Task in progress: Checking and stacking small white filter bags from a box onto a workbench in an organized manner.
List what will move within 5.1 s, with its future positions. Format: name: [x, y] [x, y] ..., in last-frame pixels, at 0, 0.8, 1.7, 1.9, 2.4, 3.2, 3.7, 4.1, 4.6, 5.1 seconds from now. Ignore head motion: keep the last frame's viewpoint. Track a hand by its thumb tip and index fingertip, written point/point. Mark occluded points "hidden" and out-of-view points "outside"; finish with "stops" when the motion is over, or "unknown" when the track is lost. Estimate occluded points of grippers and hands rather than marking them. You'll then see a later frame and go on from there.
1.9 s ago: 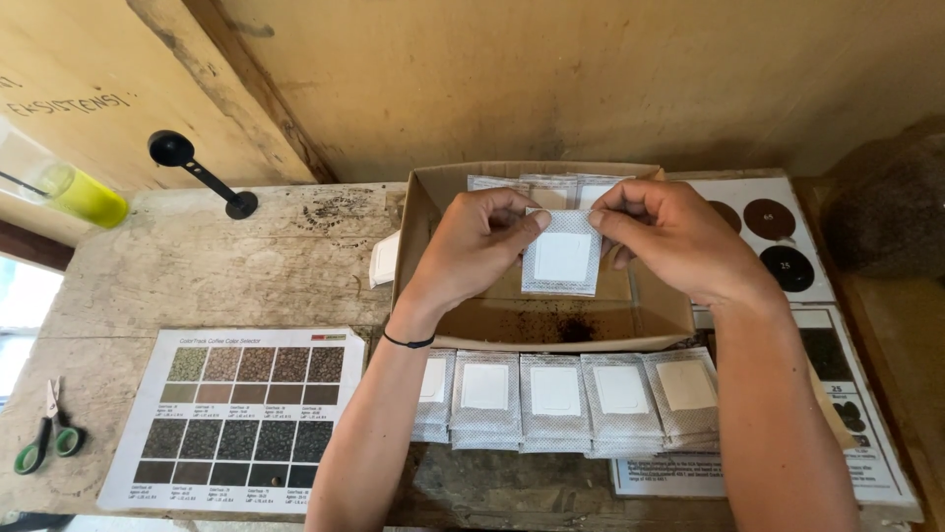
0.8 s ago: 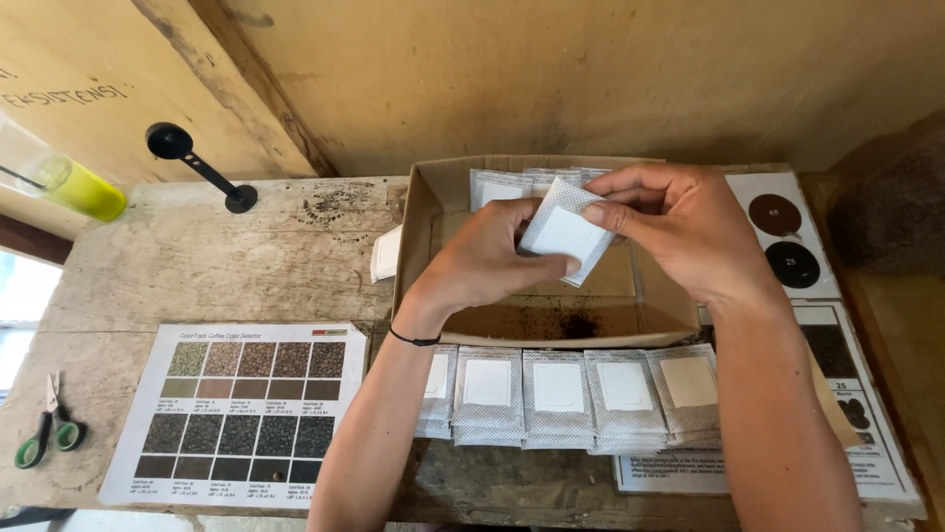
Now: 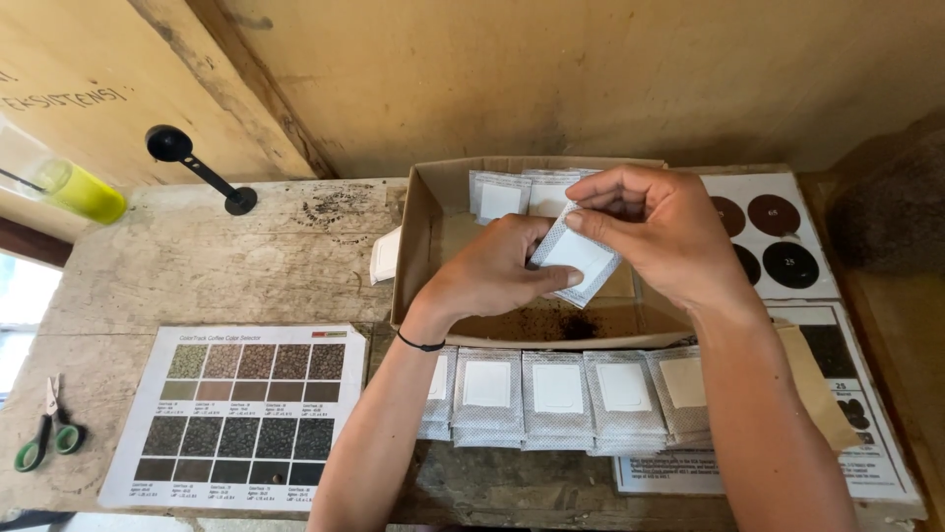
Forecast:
small white filter bag: [576, 256] [563, 234] [550, 245] [523, 291] [429, 362] [421, 385] [416, 385] [417, 386] [429, 387] [429, 387]
left hand: [566, 279]/[579, 246] [561, 253]/[558, 250] [520, 248]/[520, 230] [494, 295]/[490, 277] [396, 394]/[392, 377] [394, 395]/[379, 375] [374, 420]/[374, 388] [380, 419]/[377, 393] [442, 304]/[442, 296] [506, 266]/[481, 240]
right hand: [571, 222]/[566, 200] [589, 255]/[581, 211] [586, 280]/[577, 250] [549, 306]/[541, 260] [444, 399]/[464, 365] [422, 445]/[417, 425] [418, 440]/[411, 422] [419, 445]/[413, 424] [497, 316]/[497, 312] [522, 216]/[520, 209]

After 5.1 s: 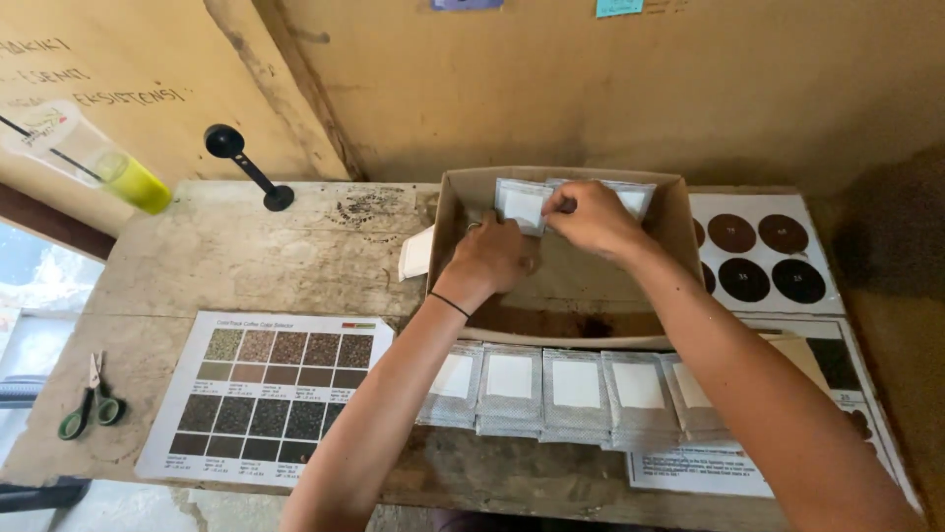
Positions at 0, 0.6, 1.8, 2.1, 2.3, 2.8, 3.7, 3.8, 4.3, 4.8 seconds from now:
small white filter bag: [521, 207] [537, 211] [594, 213] [592, 217] [592, 217] [602, 250] stops
left hand: [531, 265]/[507, 242] [530, 254]/[508, 239] [564, 209]/[566, 202] [566, 211]/[552, 222] [567, 212]/[559, 221] [593, 231]/[595, 213] [593, 216]/[600, 222] [595, 215]/[602, 224] [595, 213]/[606, 218] [595, 213]/[603, 214]
right hand: [549, 220]/[546, 213] [550, 226]/[550, 227] [629, 225]/[632, 208] [627, 234]/[623, 215] [630, 237]/[623, 213] [614, 230]/[609, 223] [615, 219]/[610, 210] [616, 223]/[611, 211] [615, 222]/[608, 204] [618, 221]/[617, 204]

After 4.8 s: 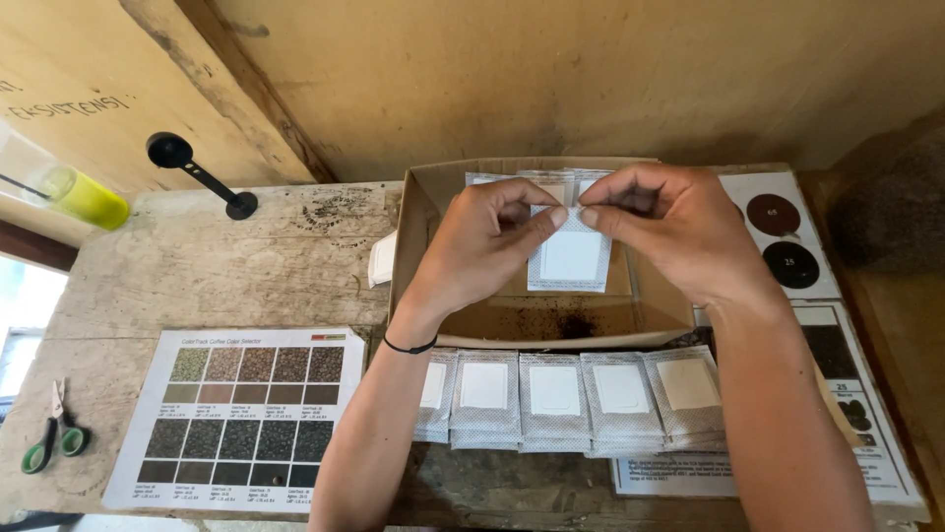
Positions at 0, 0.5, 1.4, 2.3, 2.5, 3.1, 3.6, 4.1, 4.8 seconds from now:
small white filter bag: [570, 251] [575, 245] [571, 212] [572, 209] [571, 203] [559, 196] [553, 198] [558, 216] [566, 237]
left hand: [557, 213]/[568, 213] [547, 200]/[550, 211] [569, 221]/[558, 218] [572, 243]/[561, 221] [574, 232]/[560, 206] [556, 230]/[547, 193] [554, 225]/[546, 199] [557, 229]/[544, 180] [556, 226]/[502, 243]
right hand: [585, 221]/[583, 201] [574, 245]/[571, 210] [572, 233]/[589, 200] [570, 254]/[575, 196] [568, 259]/[566, 197] [586, 253]/[583, 196] [586, 258]/[577, 199] [578, 228]/[577, 211] [590, 226]/[588, 222]

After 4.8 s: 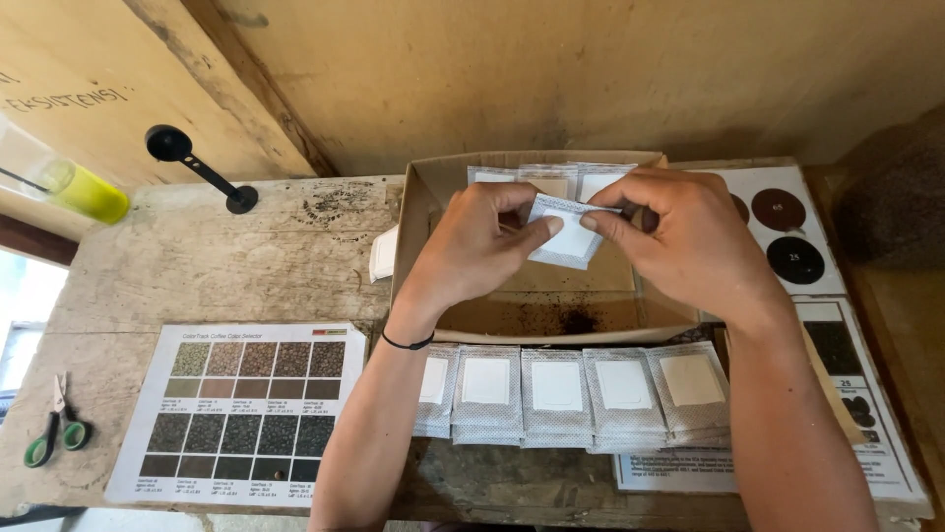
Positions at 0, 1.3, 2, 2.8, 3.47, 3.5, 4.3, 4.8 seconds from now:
small white filter bag: [567, 232] [579, 208] [578, 209] [580, 215] [562, 238] [555, 241] [374, 227] [391, 237]
left hand: [557, 221]/[503, 238] [594, 239]/[591, 176] [592, 237]/[593, 171] [583, 225]/[570, 211] [545, 235]/[533, 249] [537, 235]/[524, 249] [356, 266]/[354, 257] [381, 284]/[362, 238]
right hand: [592, 220]/[590, 217] [615, 211]/[593, 212] [610, 209]/[592, 213] [601, 210]/[598, 222] [593, 210]/[590, 210] [591, 211]/[589, 211] [573, 203]/[580, 205] [575, 200]/[584, 201]

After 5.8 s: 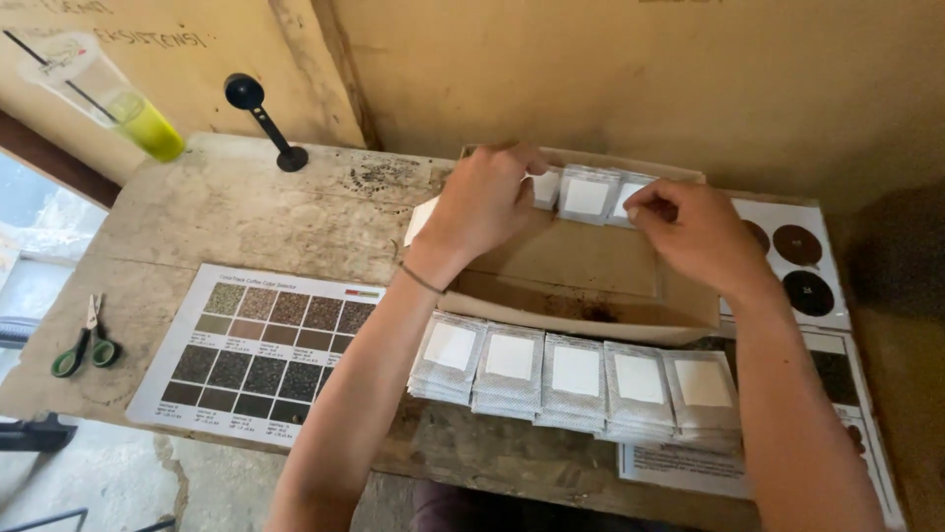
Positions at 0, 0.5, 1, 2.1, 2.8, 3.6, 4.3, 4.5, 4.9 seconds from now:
small white filter bag: [543, 188] [556, 184] [556, 183] [555, 164] [648, 210] [646, 240] [634, 246] [636, 245] [639, 239]
left hand: [526, 184]/[537, 175] [533, 170]/[542, 165] [535, 163]/[540, 164] [536, 169]/[532, 160] [619, 212]/[628, 173] [643, 222]/[610, 243] [648, 209]/[636, 225] [654, 205]/[646, 224] [650, 203]/[650, 215]
right hand: [636, 217]/[626, 209] [640, 221]/[636, 210] [641, 249]/[637, 227] [593, 320]/[616, 335] [671, 230]/[661, 220] [656, 229]/[658, 197] [651, 220]/[648, 202] stops

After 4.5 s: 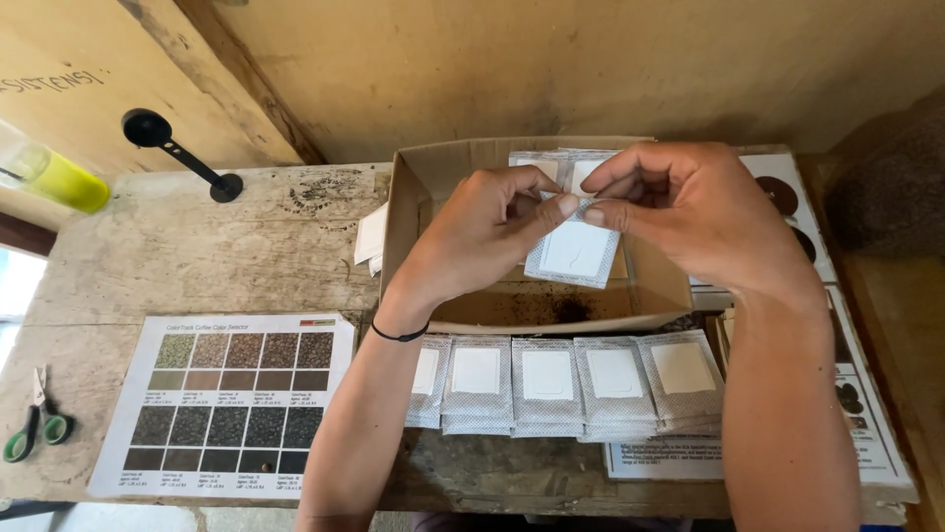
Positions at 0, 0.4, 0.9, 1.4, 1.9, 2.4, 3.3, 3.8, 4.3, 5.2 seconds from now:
small white filter bag: [574, 242] [578, 235] [577, 214] [577, 202] [576, 194] [573, 216] [577, 210] [581, 196] [583, 181] [581, 176]
left hand: [579, 202]/[580, 220] [575, 199]/[581, 209] [569, 209]/[523, 224] [570, 204]/[550, 166] [554, 184]/[547, 164] [566, 178]/[556, 210] [574, 184]/[568, 206] [575, 207]/[570, 208] [578, 211]/[577, 181] [566, 198]/[558, 160]
right hand: [587, 218]/[579, 197] [589, 214]/[583, 190] [583, 234]/[571, 178] [589, 220]/[574, 158] [598, 225]/[587, 141] [594, 190]/[590, 201] [580, 214]/[579, 171] [585, 220]/[574, 167] [587, 211]/[590, 135] [589, 208]/[594, 123]

